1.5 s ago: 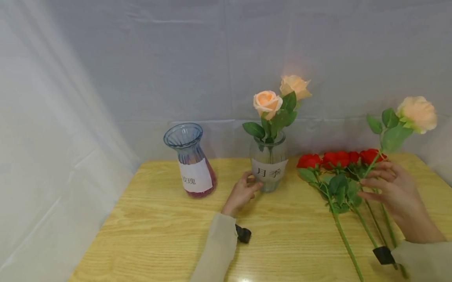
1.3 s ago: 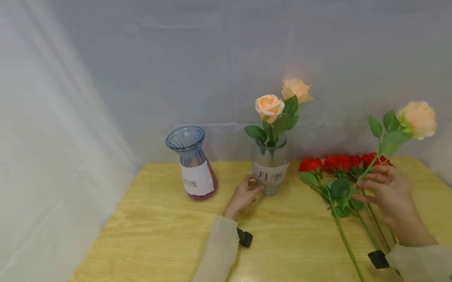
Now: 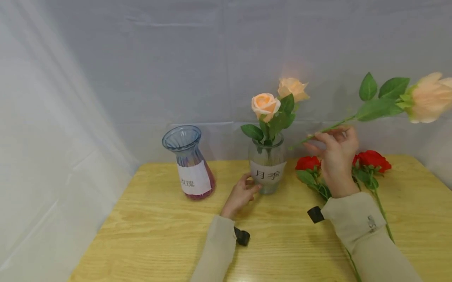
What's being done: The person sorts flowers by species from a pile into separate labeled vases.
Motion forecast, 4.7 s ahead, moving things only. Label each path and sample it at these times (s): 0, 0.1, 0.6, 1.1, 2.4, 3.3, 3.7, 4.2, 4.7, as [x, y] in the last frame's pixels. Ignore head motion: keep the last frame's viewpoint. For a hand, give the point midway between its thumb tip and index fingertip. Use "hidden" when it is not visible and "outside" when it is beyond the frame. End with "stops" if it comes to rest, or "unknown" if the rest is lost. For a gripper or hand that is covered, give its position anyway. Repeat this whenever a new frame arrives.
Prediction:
peach rose with leafy stem: [359, 115] [356, 114] [342, 104] [313, 96] [283, 131] stops
left hand: [251, 177] [251, 177] [251, 178] [251, 177] [250, 177] [187, 179] [175, 184] [181, 186] [185, 184]
right hand: [316, 132] [313, 129] [302, 123] [281, 132] [297, 147] [339, 159] [353, 168] [355, 181] [347, 199]

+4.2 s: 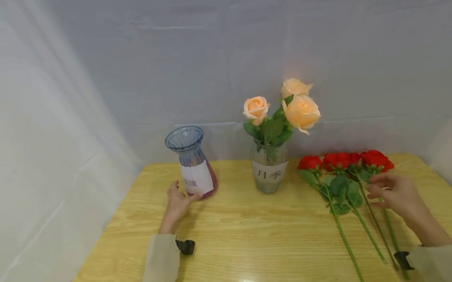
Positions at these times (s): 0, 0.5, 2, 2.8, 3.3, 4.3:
red rose with leafy stem: [329, 197] [329, 197] [327, 198] [332, 191] [336, 176] [355, 166]
right hand: [357, 181] [348, 198] [328, 226] [331, 219] [328, 206] [325, 190]

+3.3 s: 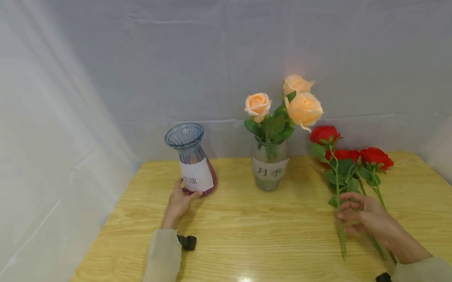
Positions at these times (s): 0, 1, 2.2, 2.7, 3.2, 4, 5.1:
red rose with leafy stem: [336, 174] [356, 163] [363, 151] [350, 148] [343, 147] [322, 141] [281, 115]
right hand: [328, 204] [326, 188] [316, 162] [304, 154] [294, 147] [268, 139] [234, 121]

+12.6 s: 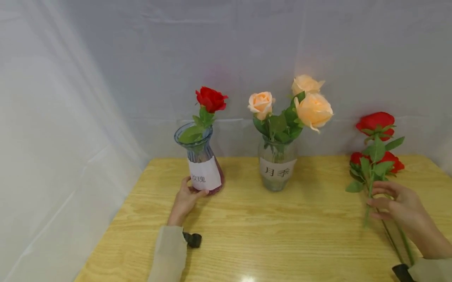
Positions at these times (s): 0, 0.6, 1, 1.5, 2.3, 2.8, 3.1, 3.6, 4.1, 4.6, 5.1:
red rose with leafy stem: [372, 167] [380, 156] [381, 152] [386, 153] [373, 146] [361, 142] [356, 140] [346, 137] [330, 135] [307, 124] [286, 122]
right hand: [359, 189] [355, 177] [355, 171] [353, 168] [337, 159] [327, 155] [317, 152] [303, 148] [291, 141] [269, 133] [249, 126]

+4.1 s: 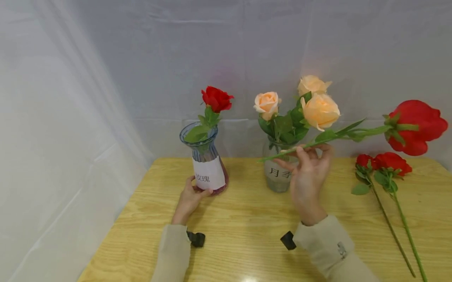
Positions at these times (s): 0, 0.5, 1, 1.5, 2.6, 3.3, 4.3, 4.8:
red rose with leafy stem: [338, 136] [314, 125] [292, 122] [271, 117] [204, 101] [188, 129] stops
right hand: [297, 141] [275, 133] [255, 126] [235, 120] [194, 130] [194, 135] [234, 156] [259, 165]

